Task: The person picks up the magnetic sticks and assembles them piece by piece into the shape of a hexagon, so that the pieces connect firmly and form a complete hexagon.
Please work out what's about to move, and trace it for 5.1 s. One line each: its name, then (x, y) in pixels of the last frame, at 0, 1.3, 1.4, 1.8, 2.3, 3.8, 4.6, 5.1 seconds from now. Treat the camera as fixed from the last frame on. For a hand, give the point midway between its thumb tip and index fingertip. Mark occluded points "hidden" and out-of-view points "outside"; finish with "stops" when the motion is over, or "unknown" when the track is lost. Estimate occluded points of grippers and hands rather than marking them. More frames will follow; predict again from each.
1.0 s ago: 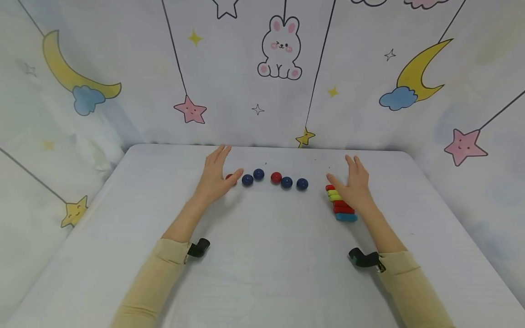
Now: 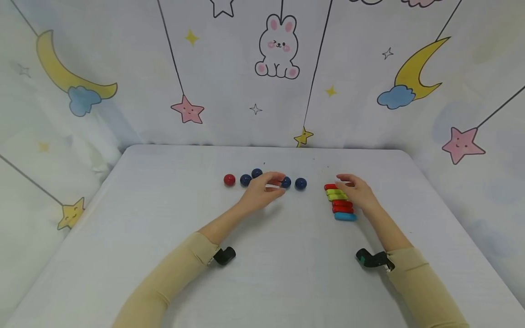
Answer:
dark blue magnetic ball: (300, 184) (302, 184) (302, 186) (301, 195) (284, 210) (249, 231) stops
red magnetic stick: (331, 187) (332, 187) (332, 186) (332, 186) (332, 186) (297, 198) (268, 223) (264, 225)
left hand: (286, 184) (310, 186) (310, 188) (309, 197) (290, 212) (253, 233) stops
right hand: (340, 180) (338, 184) (338, 185) (337, 185) (337, 185) (301, 200) (272, 224) (266, 227)

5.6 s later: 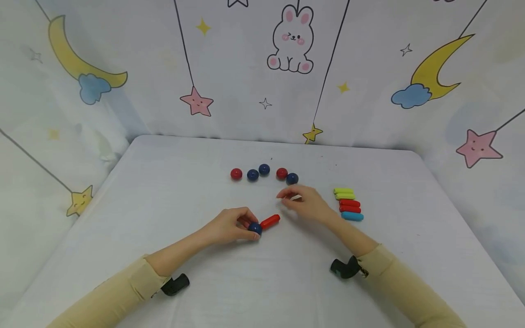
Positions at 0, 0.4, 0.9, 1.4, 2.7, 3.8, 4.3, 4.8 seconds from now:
dark blue magnetic ball: (255, 229) (256, 229) (256, 229) (256, 229) (255, 234) (253, 234) (251, 236) (249, 237)
dark blue magnetic ball: (292, 179) (292, 178) (290, 187) (284, 208) (283, 214) (283, 215) (279, 215) (277, 217)
red magnetic stick: (270, 221) (270, 221) (270, 221) (270, 221) (268, 226) (267, 227) (263, 228) (261, 230)
yellow-green magnetic stick: (344, 190) (344, 190) (344, 190) (344, 190) (344, 190) (336, 189) (301, 203) (291, 210)
left hand: (259, 232) (259, 232) (260, 232) (260, 232) (285, 216) (284, 217) (280, 217) (278, 219)
right hand: (281, 200) (296, 178) (291, 187) (285, 207) (287, 214) (339, 189) (303, 205) (291, 210)

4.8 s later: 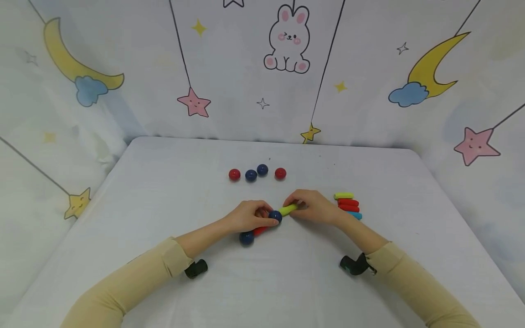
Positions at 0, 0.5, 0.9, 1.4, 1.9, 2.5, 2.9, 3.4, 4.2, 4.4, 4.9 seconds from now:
dark blue magnetic ball: (247, 238) (245, 241) (237, 243) stops
dark blue magnetic ball: (275, 217) (274, 218) (267, 226) stops
red magnetic ball: (281, 173) (281, 173) (281, 173) (281, 173) (280, 174) (286, 187) (293, 202) (293, 206) stops
yellow-green magnetic stick: (289, 210) (287, 212) (281, 213) (281, 213) (281, 213) (281, 213) (280, 213) (281, 214) (281, 217) stops
left hand: (276, 219) (276, 220) (276, 219) (276, 219) (276, 219) (276, 219) (276, 219) (276, 219) (294, 209) stops
right hand: (289, 210) (288, 213) (282, 214) (286, 190) (284, 172) (287, 186) (294, 201) (294, 205) (298, 206) (309, 199) (348, 190)

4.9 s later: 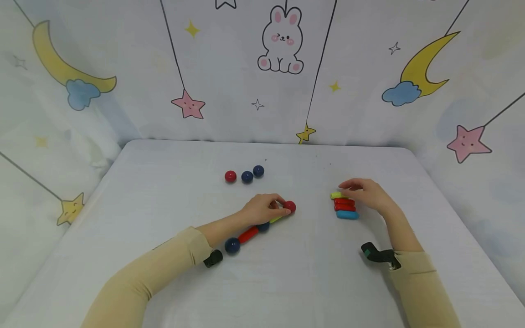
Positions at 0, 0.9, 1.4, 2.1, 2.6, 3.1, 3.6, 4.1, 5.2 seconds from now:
dark blue magnetic ball: (232, 245) (232, 245) (225, 248) (216, 255) (207, 261) (199, 268) (200, 272) stops
dark blue magnetic ball: (262, 227) (262, 227) (257, 229) (248, 232) (240, 236) (232, 240) stops
red magnetic ball: (290, 208) (290, 208) (284, 211) (276, 213) (268, 217) (261, 220) stops
dark blue magnetic ball: (258, 171) (258, 171) (258, 171) (258, 171) (258, 171) (258, 171) (258, 171) (259, 172) (286, 202)
red magnetic stick: (248, 235) (248, 235) (242, 238) (232, 244) (224, 248) (216, 254) stops
yellow-green magnetic stick: (276, 219) (276, 219) (270, 222) (261, 225) (255, 225) (246, 230) stops
yellow-green magnetic stick: (339, 195) (315, 196) (299, 205) (289, 206) (282, 209) (275, 210) stops
left hand: (289, 210) (288, 210) (284, 213) (276, 216) (275, 212) stops
right hand: (343, 190) (320, 197) (302, 206) (293, 206) (286, 208) (278, 209) (269, 175) (260, 172) (287, 204)

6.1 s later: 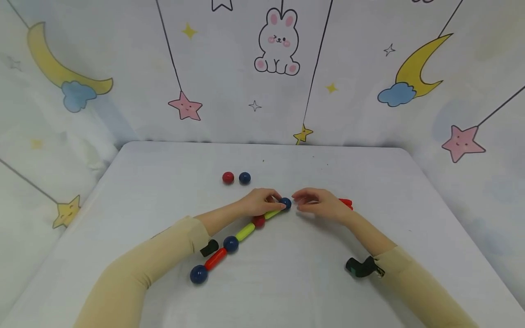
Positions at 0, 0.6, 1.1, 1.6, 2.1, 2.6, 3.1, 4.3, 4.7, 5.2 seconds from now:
dark blue magnetic ball: (199, 274) (199, 274) (199, 274) (189, 280) (180, 287) (176, 299) (176, 304) (176, 304) (183, 298) (188, 292)
dark blue magnetic ball: (231, 243) (231, 243) (231, 243) (222, 248) (214, 253) (209, 260) (208, 263) (208, 263) (213, 258) (216, 252)
red magnetic ball: (259, 221) (259, 221) (259, 221) (250, 224) (244, 227) (236, 231) (235, 232) (235, 232) (237, 226) (238, 221)
dark blue magnetic ball: (285, 204) (285, 204) (284, 204) (278, 207) (271, 209) (264, 212) (262, 211) (262, 212) (263, 206) (261, 199)
dark blue magnetic ball: (244, 178) (244, 178) (244, 178) (244, 178) (244, 178) (244, 178) (244, 178) (287, 191) stops
red magnetic stick: (216, 259) (216, 259) (216, 259) (206, 264) (198, 269) (193, 278) (193, 283) (193, 283) (198, 277) (203, 271)
yellow-green magnetic stick: (245, 231) (245, 231) (245, 231) (237, 236) (230, 240) (223, 245) (223, 247) (223, 247) (226, 241) (228, 236)
yellow-green magnetic stick: (272, 213) (272, 214) (270, 214) (264, 217) (258, 219) (250, 221) (248, 221) (248, 221) (250, 216) (250, 210)
red magnetic stick: (345, 201) (341, 201) (324, 199) (293, 201) (285, 203) (276, 202) (273, 201) (274, 201) (275, 197) (276, 195)
left hand: (285, 205) (284, 204) (283, 205) (277, 208) (275, 208) (270, 208) (269, 208) (269, 208) (271, 203) (271, 198)
right hand: (298, 202) (346, 199) (326, 200) (295, 203) (287, 204) (277, 203) (265, 184) (287, 192) stops

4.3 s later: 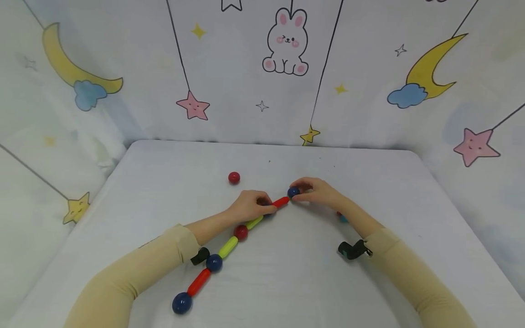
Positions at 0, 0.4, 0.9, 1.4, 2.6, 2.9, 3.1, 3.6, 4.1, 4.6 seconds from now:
dark blue magnetic ball: (181, 303) (188, 297) (193, 291) (193, 290) (184, 281) (197, 286) (204, 287) (234, 278) (242, 273) (248, 267)
dark blue magnetic ball: (214, 263) (218, 257) (221, 251) hidden (217, 247) (219, 243) (219, 242) hidden hidden hidden
red magnetic ball: (241, 232) (243, 227) (244, 222) (244, 220) (241, 218) (241, 217) (240, 215) (237, 209) (237, 209) (233, 207)
dark blue magnetic ball: (268, 212) (268, 207) (267, 200) (267, 200) (266, 199) (267, 198) (266, 198) (266, 195) stops
red magnetic stick: (199, 282) (204, 276) (208, 270) (207, 270) (199, 264) (206, 266) (210, 266) (229, 261) (234, 262) (238, 257)
yellow-green magnetic stick: (228, 247) (231, 241) (233, 236) hidden (230, 231) (231, 230) (231, 228) (231, 222) stops
yellow-green magnetic stick: (254, 222) (256, 217) (256, 211) (256, 210) (254, 208) (254, 207) (253, 206) (251, 202) stops
left hand: (275, 209) (276, 204) (277, 198) (245, 267) (201, 273) (208, 272) (213, 270) (231, 264) (243, 275) (249, 271)

